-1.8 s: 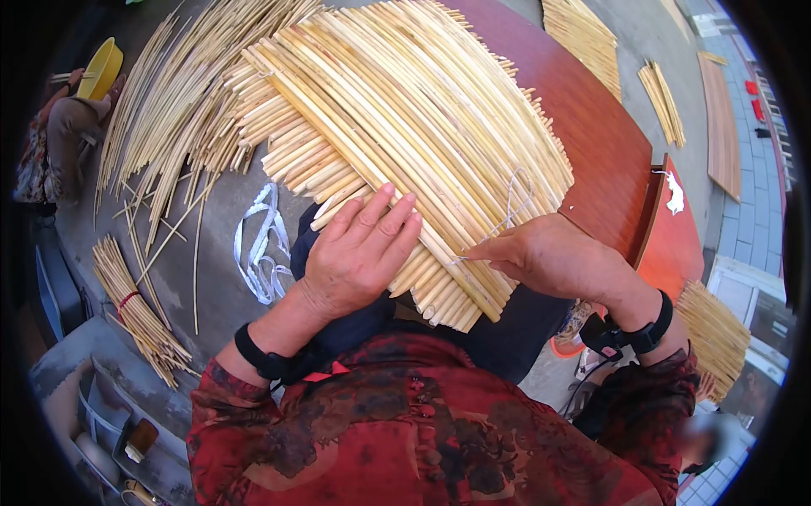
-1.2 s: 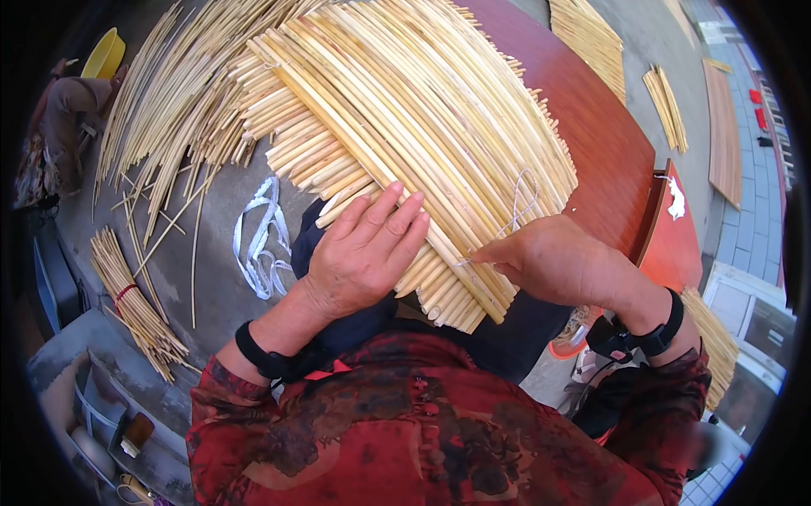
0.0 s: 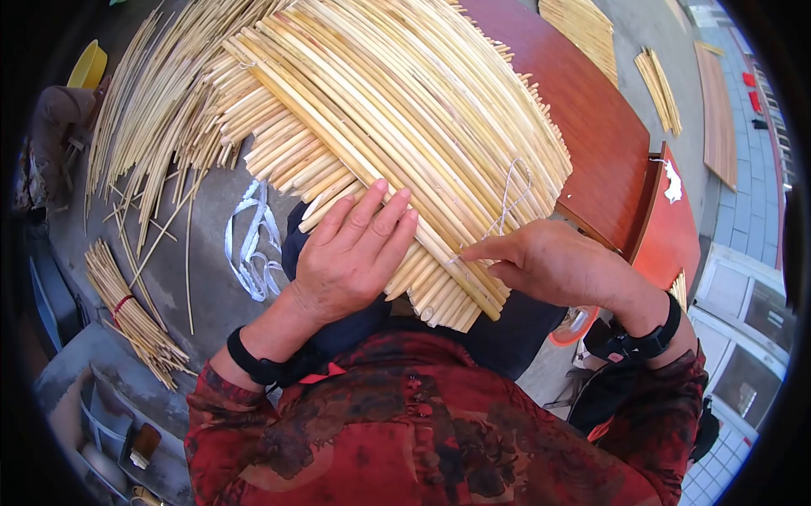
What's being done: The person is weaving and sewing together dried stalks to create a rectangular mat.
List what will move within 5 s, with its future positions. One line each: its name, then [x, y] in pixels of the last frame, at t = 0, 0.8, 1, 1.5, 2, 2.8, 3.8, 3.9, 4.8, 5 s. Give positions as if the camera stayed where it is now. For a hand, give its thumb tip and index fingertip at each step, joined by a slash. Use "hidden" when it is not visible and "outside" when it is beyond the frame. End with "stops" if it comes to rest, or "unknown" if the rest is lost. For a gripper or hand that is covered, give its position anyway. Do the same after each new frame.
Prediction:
woven stalk mat: [403, 137] [392, 133] [389, 133] [373, 141] outside [582, 452] [376, 352] [361, 368] [308, 369] [315, 363]
needle with white thread: [504, 209] [504, 208] [501, 207] [494, 216] hidden hidden hidden [487, 298] [406, 339] [406, 339]
left hand: [397, 239]/[409, 214] [392, 240]/[405, 215] [391, 241]/[403, 216] [384, 242]/[401, 210] [576, 59]/outside unknown
right hand: [498, 273]/[468, 257] [504, 268]/[491, 258] [497, 272]/[491, 262] [505, 260]/[494, 223] [690, 230]/[720, 179] [747, 417]/[758, 371] [581, 366]/[547, 337] [560, 355]/[540, 331] [484, 401]/[482, 402] [495, 400]/[496, 400]

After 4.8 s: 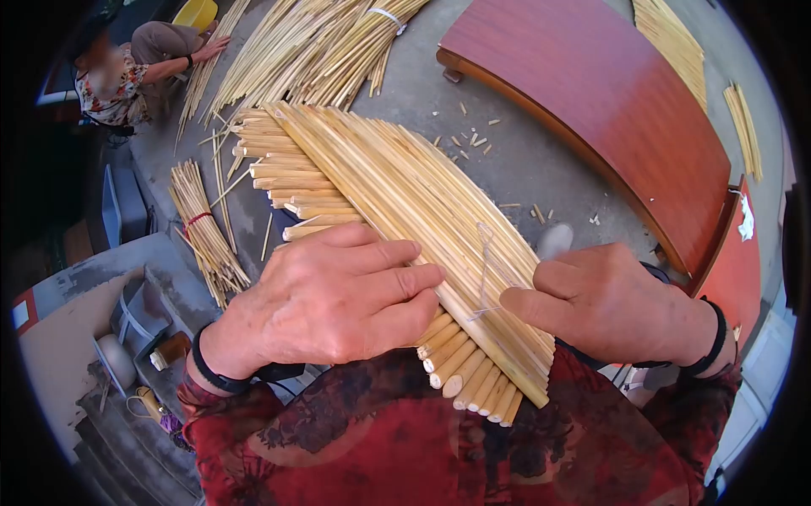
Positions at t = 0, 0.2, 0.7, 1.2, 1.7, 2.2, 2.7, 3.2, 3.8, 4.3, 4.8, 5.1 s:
woven stalk mat: [399, 228] [408, 221] [400, 218] [394, 214] [389, 208] [385, 206] [382, 206] [384, 204] [380, 199] [419, 199] [438, 199] [430, 199]
needle with white thread: [485, 268] [485, 268] [485, 268] [485, 268] [485, 268] [485, 268] [485, 268] [485, 268] [461, 239] hidden hidden hidden
left hand: [410, 303]/[419, 296] [419, 301]/[425, 296] [418, 299]/[424, 294] [415, 298]/[418, 291] [411, 290]/[412, 284] [401, 295]/[408, 282] [397, 294]/[399, 284] [398, 295]/[401, 284] [399, 287]/[399, 271] [467, 243]/[457, 209] [480, 245]/[471, 208] [474, 245]/[463, 207]
right hand: [553, 318]/[553, 311] [564, 319]/[567, 312] [555, 319]/[533, 298] [551, 319]/[540, 298] [542, 321]/[537, 300] [531, 317]/[528, 301] [532, 315]/[522, 298] [528, 313]/[518, 297] [503, 307]/[500, 291] [541, 252]/[538, 238] [544, 249]/[542, 239] [535, 250]/[532, 240]

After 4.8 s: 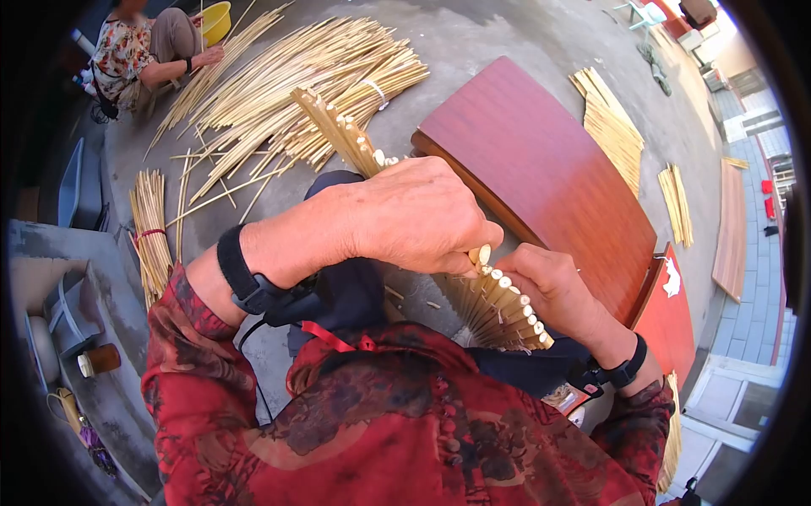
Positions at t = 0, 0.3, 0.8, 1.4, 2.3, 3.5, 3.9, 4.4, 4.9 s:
woven stalk mat: [431, 240] [425, 240] [467, 253] [552, 99] [547, 170] [522, 189] [524, 183] [527, 183] [527, 177]
red-handled snips: hidden hidden hidden [512, 363] hidden [624, 273] [609, 230] [547, 228] [519, 212]
left hand: [461, 273]/[459, 245] [458, 273]/[454, 244] [456, 251]/[460, 228] outside [472, 115]/[465, 117] [449, 185]/[449, 177] [446, 190]/[447, 187] [438, 207]/[435, 209] [445, 208]/[442, 210]
right hand: [503, 283]/[502, 275] [496, 284]/[494, 276] [602, 240]/[605, 212] [517, 375]/[517, 372] [517, 361]/[514, 361] [610, 280]/[602, 267] [609, 260]/[586, 260] [561, 246]/[542, 260] [535, 216]/[532, 244]

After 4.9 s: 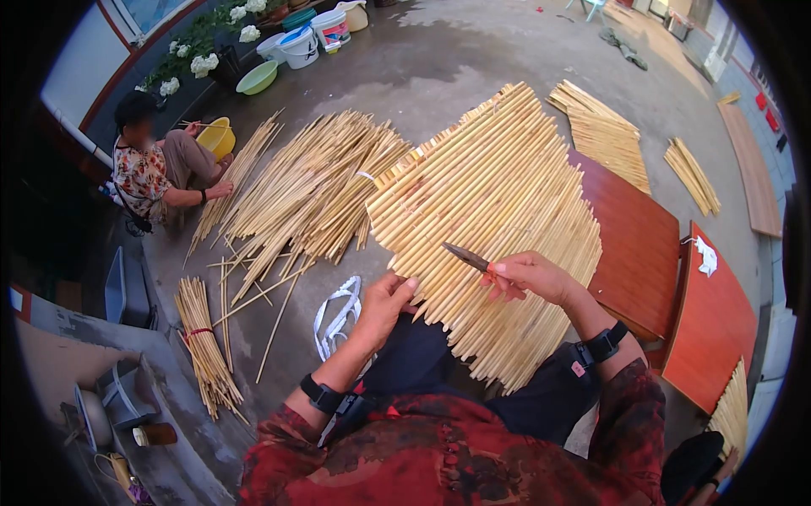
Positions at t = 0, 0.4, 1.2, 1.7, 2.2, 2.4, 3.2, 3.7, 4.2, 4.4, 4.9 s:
woven stalk mat: [488, 228] [487, 222] [486, 220] [483, 220] [480, 210] [475, 208] [489, 212] [498, 214] [491, 225] [501, 233] [527, 245]
red-handled snips: [482, 264] [474, 256] [466, 239] [463, 226] [467, 234] [466, 237] [464, 245] [473, 300] [502, 339] [543, 349] [572, 400]
left hand: [415, 279]/[419, 280] [414, 282]/[419, 282] [416, 284]/[422, 285] [417, 286]/[420, 291] [419, 279]/[418, 267] [415, 263]/[416, 248] unknown
right hand: [499, 263]/[507, 289] [492, 252]/[503, 278] [480, 244]/[483, 247] [485, 238]/[487, 239] [487, 246]/[485, 248] [488, 249]/[487, 250] [478, 261]/[483, 263] [491, 329]/[495, 324] [527, 349]/[519, 330] [571, 363]/[565, 340] [561, 414]/[570, 411]

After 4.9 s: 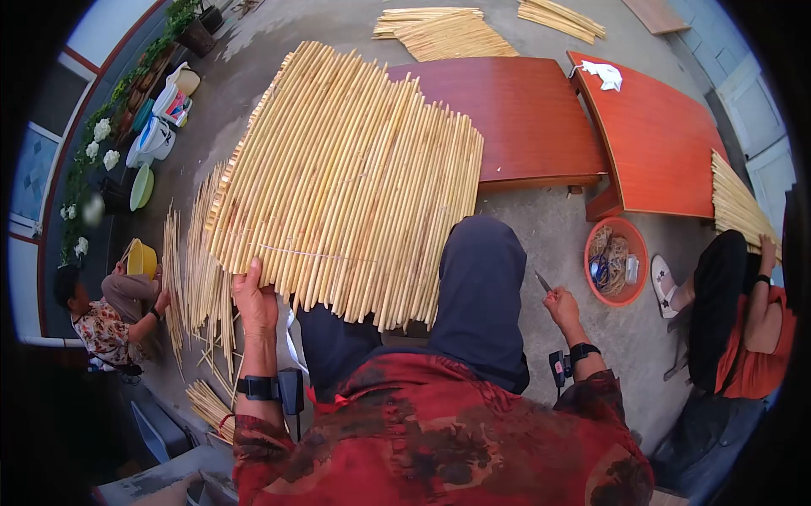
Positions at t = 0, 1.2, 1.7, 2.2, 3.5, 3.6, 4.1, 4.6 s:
woven stalk mat: [348, 190] [305, 214] stops
left hand: [252, 263]/[251, 247] [274, 338]/[278, 333] [336, 371]/[319, 364] [334, 361]/[334, 355] [214, 321]/[215, 316] [231, 336]/[235, 330] [333, 412]/[334, 394] [315, 383]/[318, 374]
right hand: [543, 305]/[552, 297] [546, 173]/[541, 159] [503, 223]/[499, 213] [539, 319]/[537, 316] [329, 371]/[323, 368] [354, 375]/[350, 365] [381, 373]/[374, 369] [348, 365]/[345, 362]

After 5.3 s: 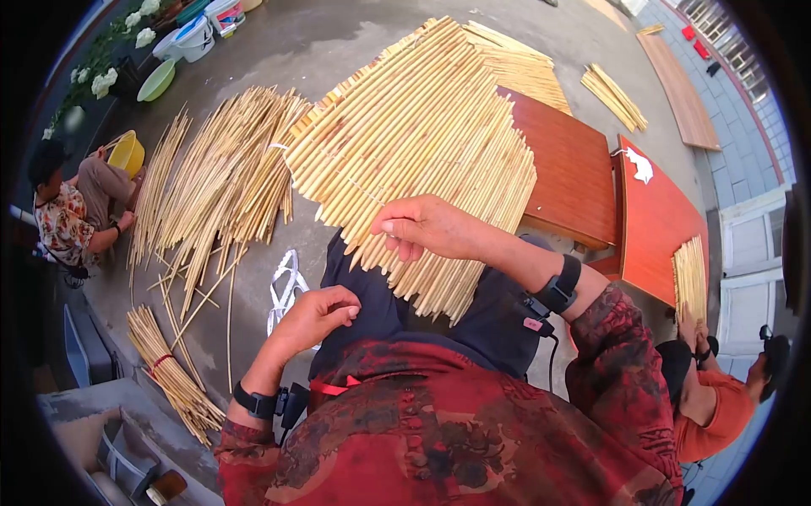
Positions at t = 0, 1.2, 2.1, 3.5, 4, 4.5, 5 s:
woven stalk mat: [418, 158] [415, 156] [408, 156] [413, 156] [409, 142] [421, 142] [423, 128]
needle with white thread: hidden [384, 203] [488, 221] [395, 192] hidden hidden hidden
left hand: [355, 313]/[359, 312] [343, 192]/[340, 175] [342, 192]/[335, 174] [347, 197]/[340, 175] stops
right hand: [383, 220]/[373, 228] [413, 205]/[413, 204] [646, 214]/[642, 222] [380, 172]/[369, 179] [334, 219]/[346, 232] [338, 264]/[350, 264] [334, 267]/[354, 271]

